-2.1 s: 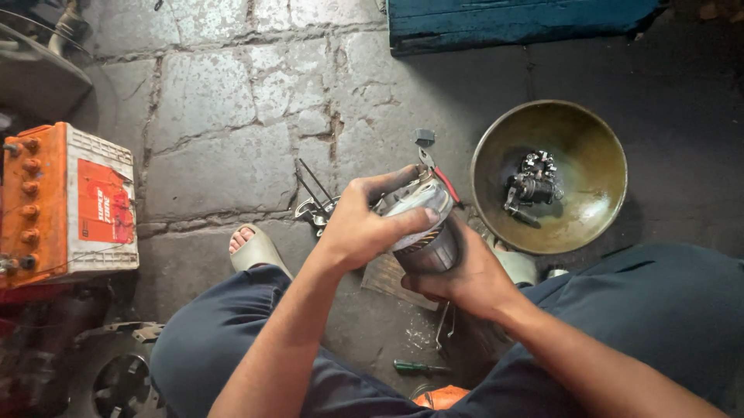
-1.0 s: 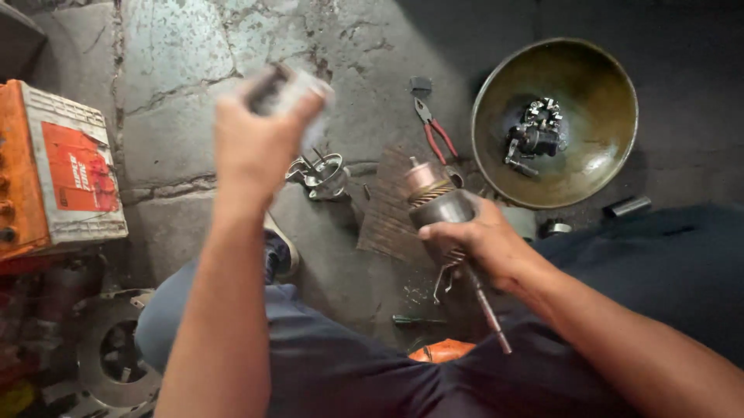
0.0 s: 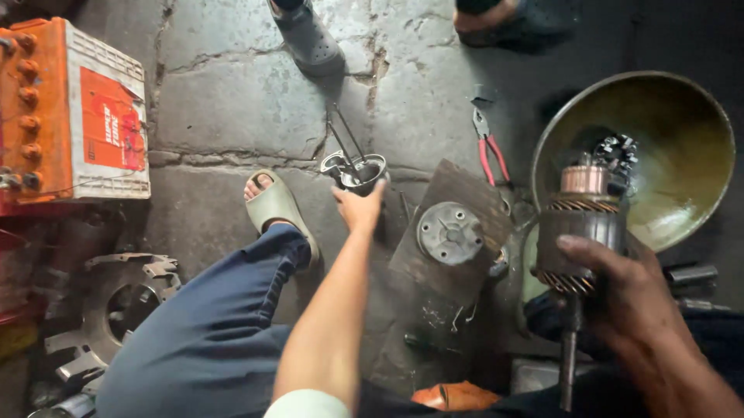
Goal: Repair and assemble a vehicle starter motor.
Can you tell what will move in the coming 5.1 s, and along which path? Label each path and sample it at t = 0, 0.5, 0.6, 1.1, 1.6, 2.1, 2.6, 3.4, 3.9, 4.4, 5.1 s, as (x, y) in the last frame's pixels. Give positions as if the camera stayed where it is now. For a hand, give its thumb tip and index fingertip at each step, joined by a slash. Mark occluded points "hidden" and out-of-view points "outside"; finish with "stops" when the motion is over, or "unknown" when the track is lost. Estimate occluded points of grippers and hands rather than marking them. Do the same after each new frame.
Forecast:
steel armature with copper commutator and shaft: (579, 242) (566, 238) (568, 238) outside outside (740, 286) (690, 226) (673, 258) (642, 296) (645, 315) (634, 317)
aluminium drive housing with two long bolts: (358, 173) (349, 176) (353, 173) (499, 386) hidden hidden hidden outside outside outside outside
left hand: (382, 182)/(329, 187) (370, 183)/(348, 179) (368, 180)/(352, 168) (439, 306)/(432, 169) (495, 387)/(542, 281) (504, 361)/(540, 254) (522, 382)/(534, 241) (517, 360)/(523, 230) (512, 336)/(506, 234) (514, 348)/(510, 238) (519, 342)/(527, 236)
right hand: (571, 245)/(573, 225) (562, 243)/(556, 229) (568, 241)/(556, 224) outside outside outside outside/(740, 178) (639, 319)/(733, 183) (587, 354)/(676, 214) (574, 384)/(660, 247) (580, 378)/(670, 252)

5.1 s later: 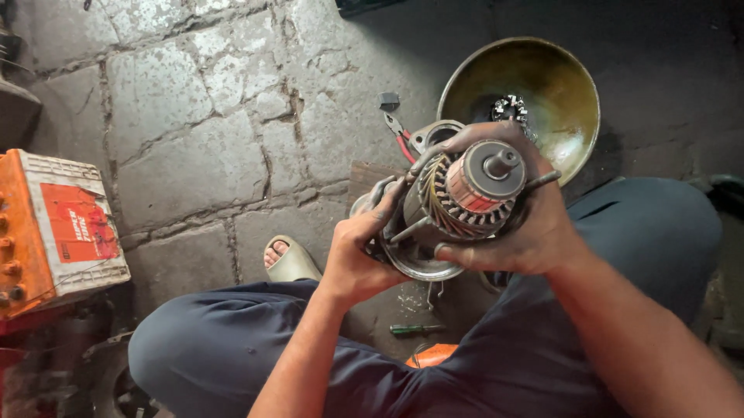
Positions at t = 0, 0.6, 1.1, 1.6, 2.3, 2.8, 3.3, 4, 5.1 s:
steel armature with copper commutator and shaft: (458, 201) (450, 208) (452, 108) (449, 107) (461, 108) (467, 102) (455, 109) (432, 132) (427, 147)
aluminium drive housing with two long bolts: (420, 239) (416, 238) (401, 199) (400, 195) (414, 195) (412, 200) (406, 198) (404, 202) (410, 214)
left hand: (430, 263)/(405, 179) (424, 265)/(397, 174) (341, 198)/(347, 149) (317, 185)/(359, 157) (338, 184)/(384, 159) (313, 203)/(378, 161) (314, 201)/(370, 164) (329, 209)/(364, 171) (388, 196)/(399, 185)
right hand: (444, 258)/(459, 148) (442, 266)/(455, 159) (459, 106)/(468, 57) (459, 71)/(452, 79) (476, 80)/(472, 72) (487, 82)/(490, 55) (471, 90)/(467, 72) (443, 114)/(460, 97) (426, 129)/(432, 116)

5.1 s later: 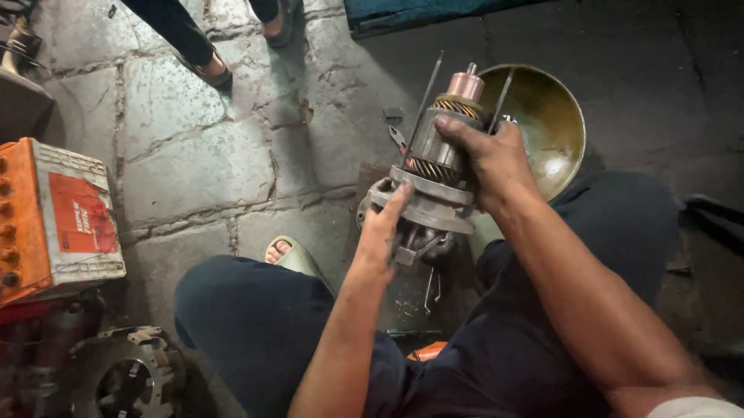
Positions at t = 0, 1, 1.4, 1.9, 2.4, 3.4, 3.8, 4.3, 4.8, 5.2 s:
steel armature with copper commutator and shaft: (445, 142) (444, 139) (444, 141) (447, 141) (446, 145) (505, 117) (642, 123) (539, 145) (428, 175) (409, 187)
aluminium drive housing with two long bolts: (423, 207) (427, 206) (429, 205) (431, 204) (432, 208) (436, 245) (450, 248) (298, 195) (301, 189) (309, 183)
left hand: (406, 186)/(412, 181) (414, 200)/(406, 188) (416, 199)/(416, 190) (416, 199)/(414, 193) (416, 201)/(418, 196) (419, 245)/(420, 234) (422, 265)/(415, 219) (264, 213)/(287, 184) (272, 205)/(289, 182) (282, 196)/(300, 173)
right hand: (447, 123)/(451, 115) (444, 122)/(449, 115) (446, 120)/(449, 115) (451, 122)/(450, 115) (451, 124)/(445, 116) (514, 100)/(515, 96) (651, 76)/(621, 71) (552, 115)/(539, 120) (405, 186)/(427, 152) (396, 201)/(407, 160)

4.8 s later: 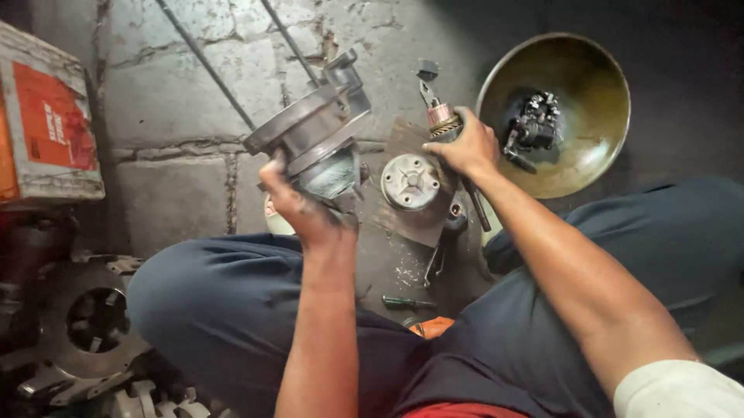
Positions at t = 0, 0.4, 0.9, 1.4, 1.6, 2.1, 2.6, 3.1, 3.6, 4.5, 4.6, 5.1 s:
steel armature with copper commutator and shaft: (455, 142) (428, 153) (411, 165) (437, 161) stops
aluminium drive housing with two long bolts: (314, 142) (325, 135) (322, 132) (334, 133) (385, 138) (494, 160) (474, 155) (459, 141) (454, 133) (449, 129) stops
left hand: (277, 158)/(300, 131) (290, 149)/(316, 121) (283, 148)/(305, 118) (295, 142)/(319, 114) (329, 152)/(362, 120) (420, 182)/(454, 182) (412, 146)/(475, 173) (392, 133)/(471, 172) (381, 131)/(466, 186) (375, 135)/(469, 179) stops
right hand: (423, 150)/(454, 113) (412, 167)/(429, 120) (404, 174)/(419, 130) (422, 122)/(430, 106) (497, 93)/(474, 31) (547, 138)/(548, 55) (530, 118)/(516, 101) (524, 99)/(505, 149) (523, 102)/(504, 155) (520, 110)/(503, 159) stops

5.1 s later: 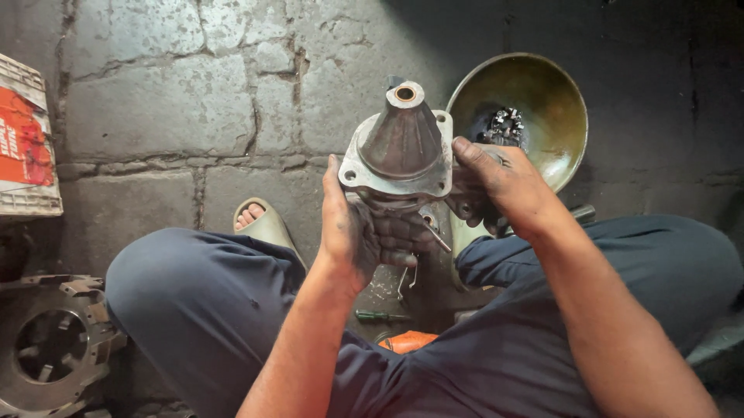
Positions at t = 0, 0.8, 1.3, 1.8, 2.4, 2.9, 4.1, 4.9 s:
aluminium drive housing with two long bolts: (398, 156) (397, 183) (403, 174) (254, 177) (302, 184) (281, 187) hidden (242, 117)
left hand: (328, 161)/(422, 203) (320, 161)/(396, 147) (400, 225)/(364, 135) (231, 171)/(246, 174) (279, 179)/(305, 180) (265, 201)/(269, 214) (314, 116)/(293, 91) (360, 210)/(371, 153)
right hand: (462, 141)/(450, 180) (446, 184)/(528, 83) (441, 157)/(511, 81) (448, 180)/(471, 110) (463, 222)/(466, 166) (475, 229)/(481, 174) (481, 215)/(446, 167) (404, 206)/(376, 186)

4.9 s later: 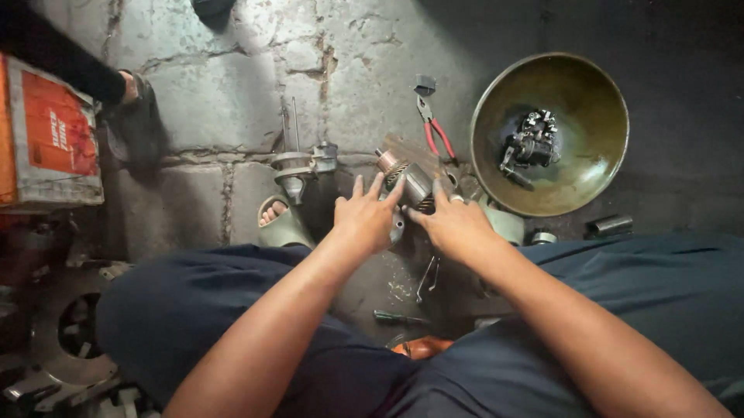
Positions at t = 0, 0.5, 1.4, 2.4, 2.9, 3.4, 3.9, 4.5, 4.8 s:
steel armature with copper commutator and shaft: (412, 183) (412, 183) (414, 182) (412, 194) (409, 195) (410, 197) (404, 222) stops
round aluminium end cap: (384, 224) (384, 224) (384, 224) (384, 224) (366, 239) (365, 227) (398, 199) (487, 180) (485, 225)
left hand: (389, 231)/(402, 176) (388, 248)/(389, 180) (375, 241)/(383, 197) (389, 272)/(372, 193) (373, 267)/(366, 197) (374, 260)/(346, 202) (401, 230)/(373, 137) (428, 204)/(443, 125) (419, 218)/(392, 168)
right hand: (433, 229)/(406, 208) (421, 229)/(436, 171) (405, 203)/(431, 159) (411, 204)/(426, 172) (394, 218)/(425, 167) (394, 207)/(418, 175) (420, 173)/(425, 161) (489, 164)/(505, 130) (487, 208)/(501, 200)

